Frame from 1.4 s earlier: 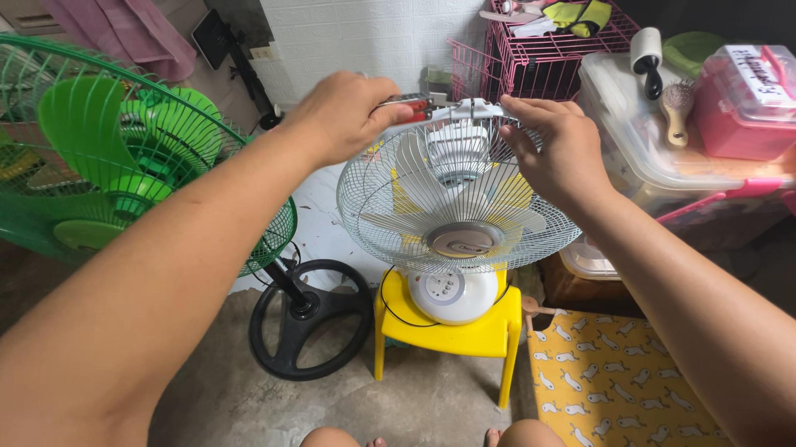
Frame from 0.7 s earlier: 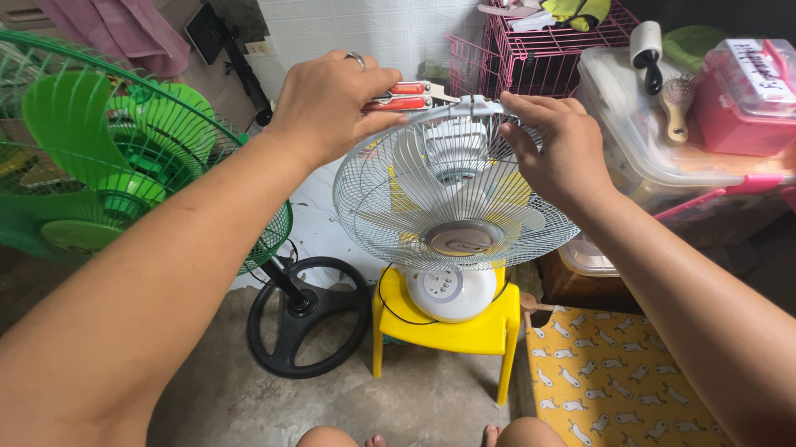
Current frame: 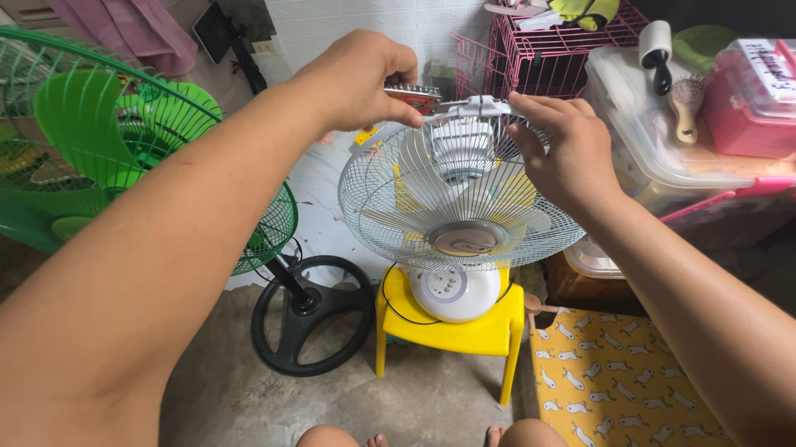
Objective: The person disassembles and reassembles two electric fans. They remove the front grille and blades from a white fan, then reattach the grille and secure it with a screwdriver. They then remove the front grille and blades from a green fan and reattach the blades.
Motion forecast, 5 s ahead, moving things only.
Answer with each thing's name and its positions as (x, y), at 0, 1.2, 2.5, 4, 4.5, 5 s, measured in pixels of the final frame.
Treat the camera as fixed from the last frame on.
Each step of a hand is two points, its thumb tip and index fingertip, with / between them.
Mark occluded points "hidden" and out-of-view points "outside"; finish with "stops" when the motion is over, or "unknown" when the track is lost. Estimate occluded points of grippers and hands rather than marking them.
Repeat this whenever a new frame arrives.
white desk fan: (460, 209) (456, 210) (454, 218) (442, 215) (450, 207) (451, 208)
red-handled multitool screwdriver: (415, 98) (421, 106) (428, 101) (419, 116) (416, 107) (434, 119)
left hand: (413, 128)/(398, 99) (435, 143)/(406, 90) (427, 123)/(416, 112) (427, 143)/(403, 105) (427, 133)/(403, 102) (442, 141)/(417, 108)
right hand: (513, 130)/(510, 99) (511, 133)/(509, 101) (511, 137)/(506, 104) (512, 129)/(507, 97) (513, 120)/(512, 85) (450, 287)/(454, 292)

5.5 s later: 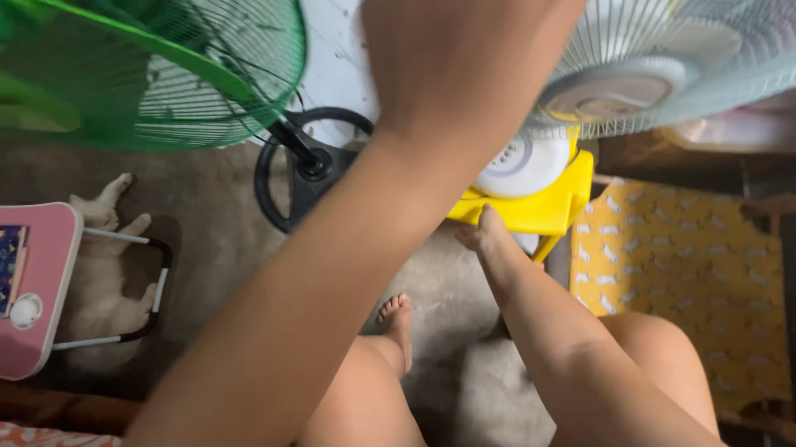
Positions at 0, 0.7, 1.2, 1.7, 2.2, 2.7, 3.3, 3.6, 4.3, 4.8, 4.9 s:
white desk fan: (597, 81) (558, 37) (578, 40) (537, 64) outside outside outside outside (611, 26) outside outside
red-handled multitool screwdriver: (560, 39) (477, 192) (509, 191) (536, 174) (579, 170) outside outside outside outside outside outside
small yellow plastic chair: (529, 209) (523, 191) (547, 183) (553, 168) (446, 75) stops
left hand: outside/(537, 5) (484, 200)/(464, 191) (508, 202)/(488, 190) (536, 188)/(521, 180) (601, 177)/(575, 176) outside (788, 1)/outside outside outside outside outside
right hand: (485, 206)/(471, 220) (498, 208)/(501, 217) (508, 211)/(513, 212) (519, 203)/(521, 206) (602, 175)/(573, 183) outside outside outside outside outside outside

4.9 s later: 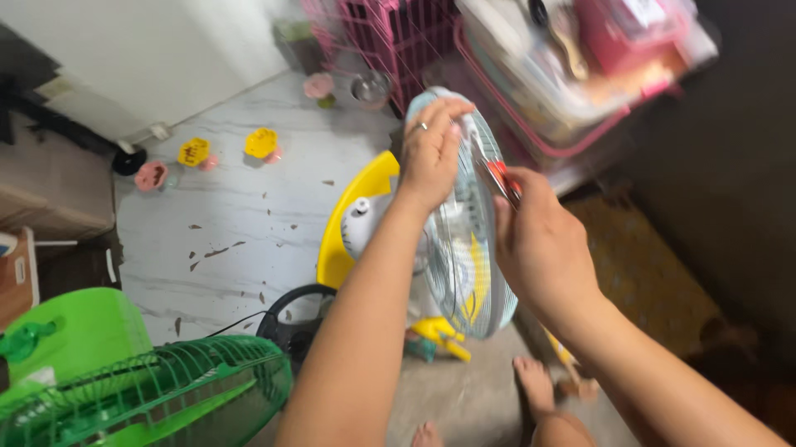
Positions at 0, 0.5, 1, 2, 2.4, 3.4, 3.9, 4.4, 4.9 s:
white desk fan: (448, 230) (440, 237) (425, 234) (445, 233) (437, 228) stops
red-handled multitool screwdriver: (500, 178) (501, 181) (486, 188) (479, 157) (491, 177) (480, 172) (495, 187) (474, 157) (494, 189)
left hand: (454, 128)/(468, 109) (458, 128)/(465, 121) stops
right hand: (499, 203)/(515, 177) (502, 214)/(516, 186) (519, 183)/(501, 191) (476, 152)/(481, 200) (472, 191)/(496, 199) (458, 183)/(487, 185) (502, 173)/(485, 203) (472, 179)/(491, 154) (496, 180)/(486, 181)

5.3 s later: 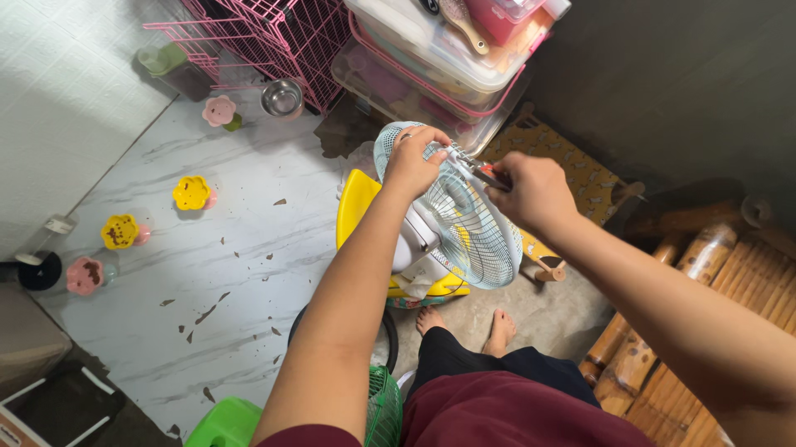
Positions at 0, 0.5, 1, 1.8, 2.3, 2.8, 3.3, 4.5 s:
red-handled multitool screwdriver: (491, 176) (486, 183) (488, 173) (488, 173) (489, 170) (476, 170) (492, 182) (486, 169)
right hand: (486, 191)/(496, 172) (486, 164)/(481, 184) (487, 180)/(491, 175) (477, 182)/(492, 184) (489, 182)/(497, 172) (479, 177)/(485, 179) (484, 158)/(471, 175) (484, 179)/(501, 165)

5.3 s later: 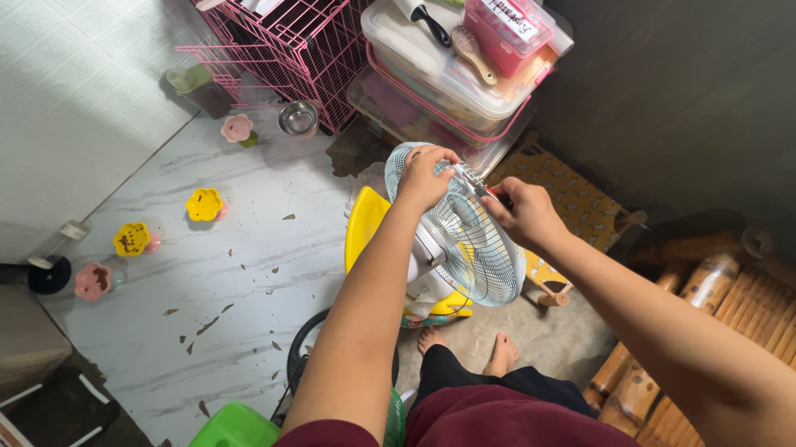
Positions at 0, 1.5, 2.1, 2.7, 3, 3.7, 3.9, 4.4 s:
red-handled multitool screwdriver: (490, 195) (488, 197) (501, 208) (492, 199) (491, 200) (483, 198) (485, 213) (484, 215)
left hand: (454, 174)/(455, 163) (458, 178)/(458, 166) (455, 178)/(458, 169) (457, 179)/(453, 169) (457, 183)/(452, 171) (456, 182)/(450, 170) (454, 182)/(448, 169) (446, 191)/(430, 169)
right hand: (483, 202)/(495, 198) (491, 208)/(500, 202) (503, 194)/(497, 203) (493, 215)/(502, 199) (485, 212)/(495, 205) (483, 206)/(492, 214) (484, 200)/(481, 214) (497, 210)/(490, 226)

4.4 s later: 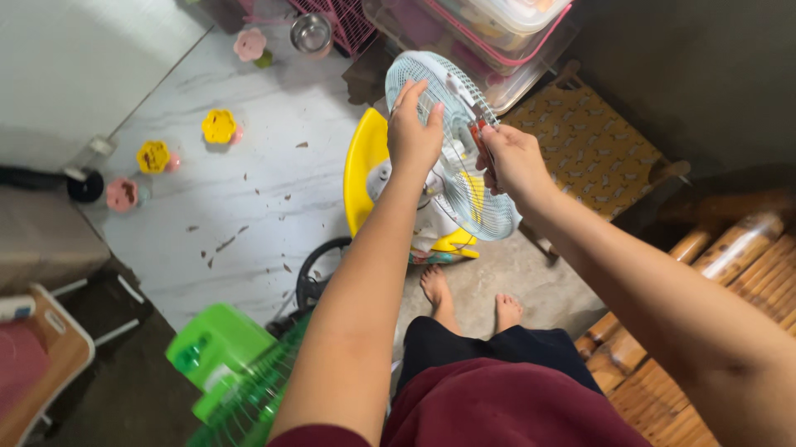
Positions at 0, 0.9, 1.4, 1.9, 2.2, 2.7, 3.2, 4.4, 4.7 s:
white desk fan: (445, 168) (457, 162) (457, 162) (457, 162) (457, 162) (457, 162) (439, 148) (455, 144) (455, 144)
red-handled multitool screwdriver: (481, 139) (486, 170) (488, 178) stops
white wipe cloth: hidden (427, 240) (432, 274) (441, 279) (448, 283) stops
black power cord: hidden (462, 257) (462, 257) (462, 257) (460, 264) (448, 246) (473, 249) (575, 217) (534, 219)
left hand: (440, 107)/(424, 82) (450, 243)/(427, 226) (430, 281)/(422, 278) (449, 252)/(446, 255) (439, 254)/(442, 255) (463, 248)/(425, 248) (433, 182)/(398, 173) (431, 196)/(406, 190) (462, 217)/(451, 217)
right hand: (488, 128)/(479, 146) (487, 193)/(485, 182) (463, 180)/(462, 167) (485, 221)/(486, 204) (488, 220)/(492, 208) (471, 220)/(470, 223) (500, 205)/(500, 210) (619, 238)/(580, 245) (577, 243)/(545, 226)

